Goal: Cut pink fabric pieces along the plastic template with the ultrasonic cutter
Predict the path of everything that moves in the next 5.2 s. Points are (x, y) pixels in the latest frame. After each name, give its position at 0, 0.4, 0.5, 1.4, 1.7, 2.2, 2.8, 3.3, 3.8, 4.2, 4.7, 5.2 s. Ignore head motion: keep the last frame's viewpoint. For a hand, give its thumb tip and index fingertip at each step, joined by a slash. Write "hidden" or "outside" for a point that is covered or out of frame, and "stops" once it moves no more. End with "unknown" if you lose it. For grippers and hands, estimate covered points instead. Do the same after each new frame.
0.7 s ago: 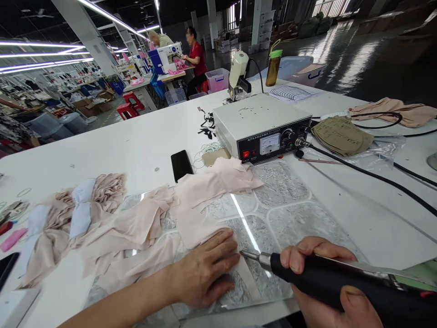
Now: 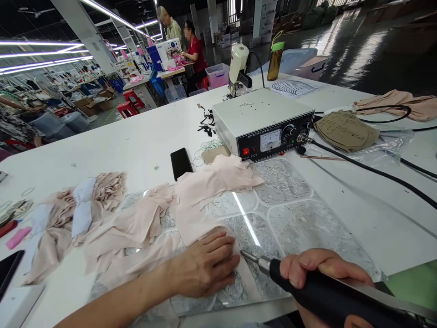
black handheld ultrasonic cutter: (331, 299) (333, 304) (332, 305) (325, 303) (319, 305) (314, 294) (310, 282) (323, 287) (364, 311) outside outside outside
pink fabric piece: (240, 269) (242, 274) (242, 275) (243, 278) (242, 277) (242, 278) (241, 278) (243, 278) (220, 256) (222, 244) (245, 253) (235, 254)
left hand: (235, 280)/(240, 260) (240, 288)/(244, 262) (240, 289)/(245, 263) (239, 291)/(246, 266) (239, 291)/(246, 266) (239, 290)/(246, 266) (239, 290)/(245, 265) (238, 291)/(246, 266) (218, 239)/(231, 235) (221, 220)/(212, 233) (241, 255)/(248, 244) (252, 237)/(254, 242)
right hand: (360, 302)/(330, 277) (358, 303)/(330, 281) (359, 304)/(331, 282) (352, 314)/(332, 291) (355, 321)/(328, 298) (334, 295)/(314, 282) (320, 279)/(302, 267) (334, 289)/(311, 268) unknown

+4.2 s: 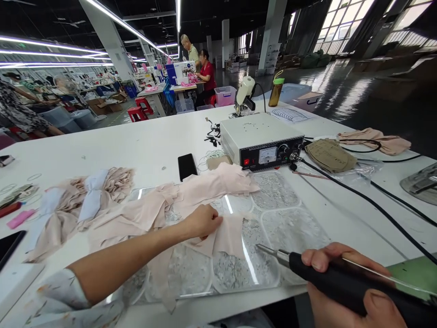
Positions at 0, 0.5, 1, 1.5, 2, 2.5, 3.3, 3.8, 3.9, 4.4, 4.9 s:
black handheld ultrasonic cutter: (348, 288) (382, 298) (391, 304) (392, 305) (361, 301) (363, 299) (362, 297) (361, 300) (360, 299) (358, 298) (370, 302)
pink fabric piece: (220, 239) (240, 245) (231, 247) (214, 251) (211, 252) stops
left hand: (220, 217)/(211, 229) (236, 246)/(243, 238) (247, 233)/(248, 237) (249, 242)/(253, 250) (247, 249)/(253, 255) (247, 249)/(252, 255) (248, 250)/(255, 256) (247, 250)/(254, 253) stops
right hand: (361, 284)/(343, 264) (384, 293)/(355, 263) (390, 294)/(361, 265) (387, 297)/(354, 265) (387, 308)/(355, 272) (383, 304)/(353, 270) (393, 309)/(361, 277) (381, 309)/(354, 278) (378, 305)/(354, 279) (378, 302)/(352, 280) (376, 304)/(349, 276)

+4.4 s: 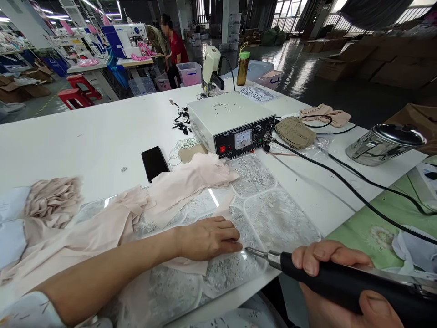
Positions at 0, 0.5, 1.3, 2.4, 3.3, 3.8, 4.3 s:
black handheld ultrasonic cutter: (348, 285) (363, 291) (377, 293) (366, 280) (338, 263) (351, 281) (363, 309)
pink fabric piece: (197, 265) (199, 266) (200, 268) (199, 268) (223, 214) (222, 216) (224, 231)
left hand: (236, 250)/(242, 249) (236, 248)/(242, 248) (235, 246)/(243, 245) (233, 246)/(242, 243) (231, 247)/(239, 243) (230, 251)/(238, 245) (228, 266)/(238, 257)
right hand: (368, 288)/(340, 266) (370, 293)/(340, 266) (370, 291)/(341, 263) (346, 272)/(326, 257) (324, 255)/(310, 240) (341, 274)/(322, 256) (369, 304)/(340, 286)

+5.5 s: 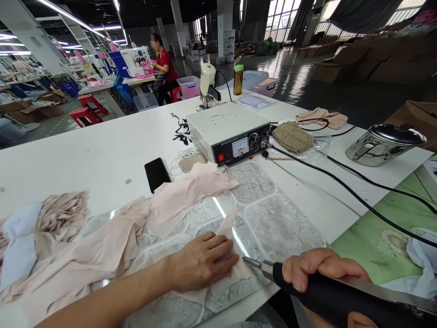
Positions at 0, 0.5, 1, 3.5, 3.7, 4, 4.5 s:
black handheld ultrasonic cutter: (341, 297) (324, 277) (317, 270) hidden (352, 302) (348, 263) (337, 257)
pink fabric piece: (232, 269) (232, 271) (231, 272) (216, 290) stops
right hand: (359, 297)/(330, 279) (324, 279)/(305, 259) (316, 270)/(299, 252) unknown

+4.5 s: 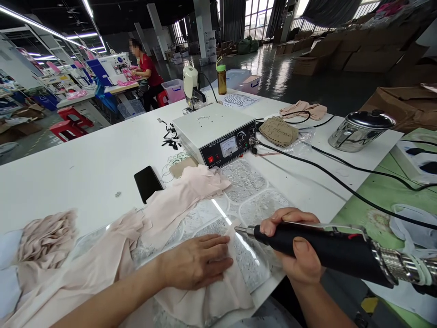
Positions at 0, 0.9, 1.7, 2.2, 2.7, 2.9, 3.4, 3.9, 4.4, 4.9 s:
black handheld ultrasonic cutter: (324, 248) (313, 246) (335, 287) (337, 288) (323, 271) (321, 269) (322, 280) (317, 278) (312, 268) (308, 259)
right hand: (295, 236)/(287, 223) (296, 238)/(284, 226) (328, 281)/(304, 268) (332, 286)/(307, 267) (318, 267)/(297, 249) (316, 268)/(295, 249) (324, 281)/(298, 257) (308, 276)/(292, 260) (305, 269)/(288, 254) (299, 259)/(285, 247)

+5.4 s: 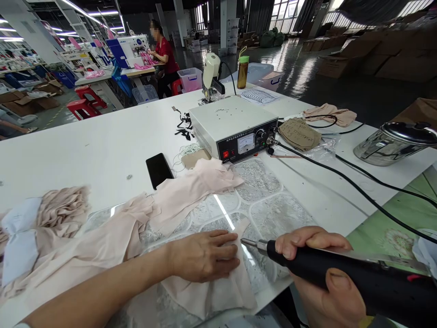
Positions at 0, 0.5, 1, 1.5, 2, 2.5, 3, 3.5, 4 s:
black handheld ultrasonic cutter: (338, 269) (339, 266) (357, 270) stops
pink fabric piece: (217, 292) (218, 294) (217, 289) (219, 286) (207, 284) (201, 281) (208, 276) (210, 279) (208, 271)
left hand: (231, 275)/(237, 262) (229, 279)/(237, 266) (207, 269)/(211, 254) (206, 276)/(203, 282) (194, 268)/(195, 271) (187, 262)/(209, 248) (190, 264)/(217, 241) (190, 262)/(215, 248) (185, 258)/(207, 244)
right hand: (332, 265)/(314, 250) (332, 263)/(315, 248) (364, 269)/(343, 253) (310, 272)/(302, 247) (244, 279)/(226, 269) (229, 284)/(211, 266) (236, 281)/(222, 261) (240, 282)/(226, 266) (244, 258)/(231, 243)

